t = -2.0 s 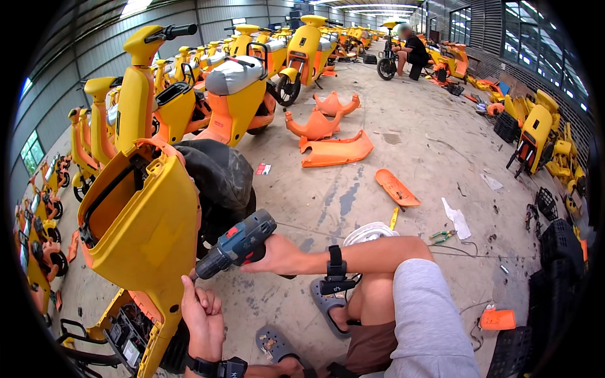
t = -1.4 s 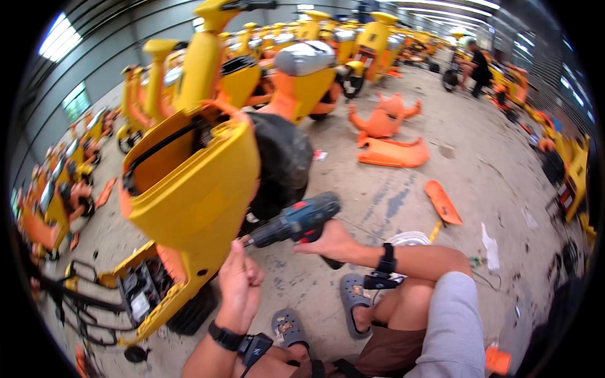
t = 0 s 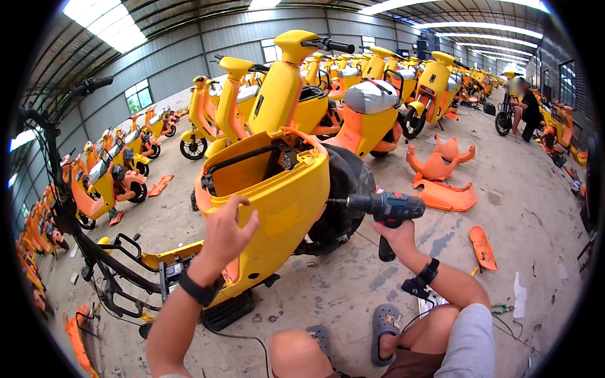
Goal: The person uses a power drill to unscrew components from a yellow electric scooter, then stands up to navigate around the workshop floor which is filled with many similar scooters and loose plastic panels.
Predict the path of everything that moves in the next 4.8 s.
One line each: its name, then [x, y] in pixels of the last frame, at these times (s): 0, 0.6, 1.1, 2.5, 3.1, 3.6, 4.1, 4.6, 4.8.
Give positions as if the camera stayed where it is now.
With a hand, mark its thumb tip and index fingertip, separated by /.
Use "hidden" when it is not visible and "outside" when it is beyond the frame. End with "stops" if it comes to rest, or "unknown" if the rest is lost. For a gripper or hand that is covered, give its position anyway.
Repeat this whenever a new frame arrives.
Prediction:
blue-black cordless power drill: [390, 209] [400, 201] [413, 172] [352, 42] [358, 123] [350, 153] [354, 158] [353, 152] [357, 155]
left hand: [254, 213]/[245, 210] [248, 207]/[229, 209] [257, 216]/[238, 209] [285, 72]/[280, 76] [316, 148]/[321, 148] [322, 180]/[324, 175] [312, 175]/[316, 174] [215, 140]/[221, 141] [203, 133]/[209, 133]
right hand: [374, 223]/[381, 217] [392, 217]/[394, 210] [400, 188]/[403, 179] [363, 34]/[356, 45] [362, 122]/[362, 123] [353, 151]/[359, 153] [350, 161]/[359, 166] [350, 155]/[355, 161] [351, 159]/[357, 166]

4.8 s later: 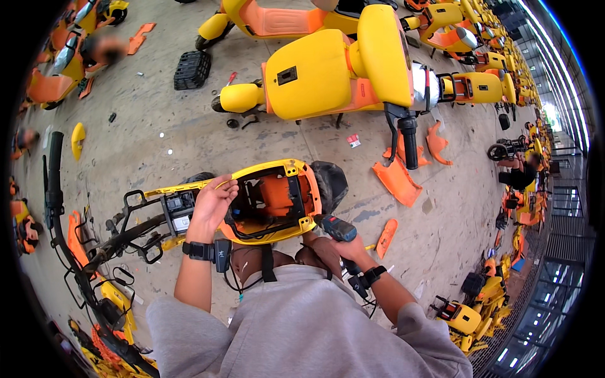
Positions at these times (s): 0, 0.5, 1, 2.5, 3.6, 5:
blue-black cordless power drill: [338, 229] [337, 228] [338, 217] [340, 255] [348, 242] [329, 188]
left hand: [227, 191]/[231, 176] [220, 194]/[228, 191] [230, 200]/[241, 196] [280, 207]/[286, 216] [293, 202]/[302, 209] [145, 259]/[141, 250]
right hand: [331, 239]/[334, 232] [332, 239]/[339, 235] [337, 232]/[340, 225] [332, 273]/[333, 267] [334, 254]/[334, 255] [320, 200]/[323, 196]

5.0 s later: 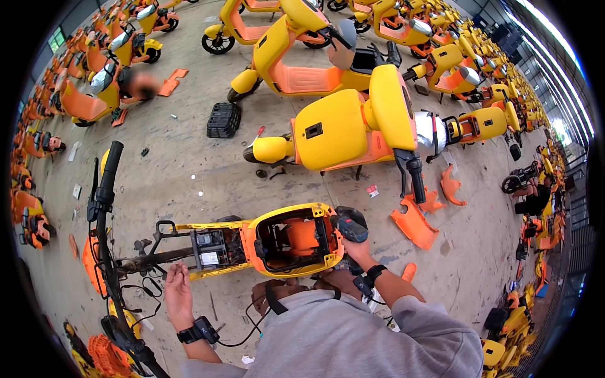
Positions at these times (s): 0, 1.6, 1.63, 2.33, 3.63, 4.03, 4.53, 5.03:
blue-black cordless power drill: [351, 228] [340, 229] [342, 232] [314, 214] [361, 277] stops
left hand: [179, 275]/[176, 266] [213, 261]/[220, 261] [212, 259]/[219, 261] [226, 257]/[230, 262] [293, 248]/[294, 252] [296, 251]/[299, 255] [297, 255]/[296, 260] [306, 262]/[308, 260]
right hand: [343, 238]/[345, 236] [338, 227]/[343, 222] [336, 225]/[338, 220] [330, 224]/[331, 215] [352, 291]/[353, 278] [356, 295]/[356, 286] [358, 298]/[357, 288] [353, 295]/[352, 282]

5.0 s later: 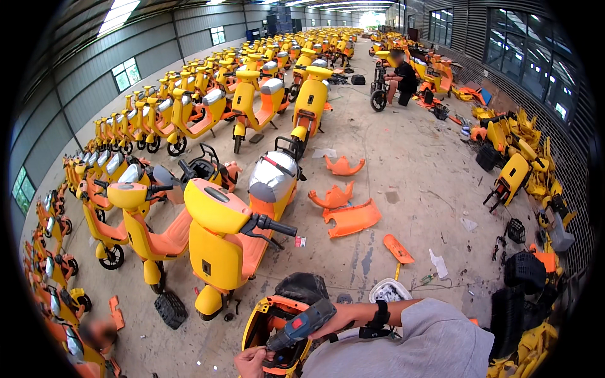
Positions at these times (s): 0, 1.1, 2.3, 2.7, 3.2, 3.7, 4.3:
blue-black cordless power drill: [304, 324] [306, 327] [309, 332] [344, 313] [336, 280] [351, 281] hidden
left hand: [263, 351]/[266, 348] [266, 350]/[273, 355] [271, 359]/[281, 365] [312, 358]/[323, 362] outside unknown
right hand: [312, 338]/[302, 332] [314, 340]/[308, 334] [326, 341]/[315, 335] [355, 327]/[349, 322] [344, 295]/[335, 293] [357, 286]/[353, 284] [375, 294]/[372, 292]

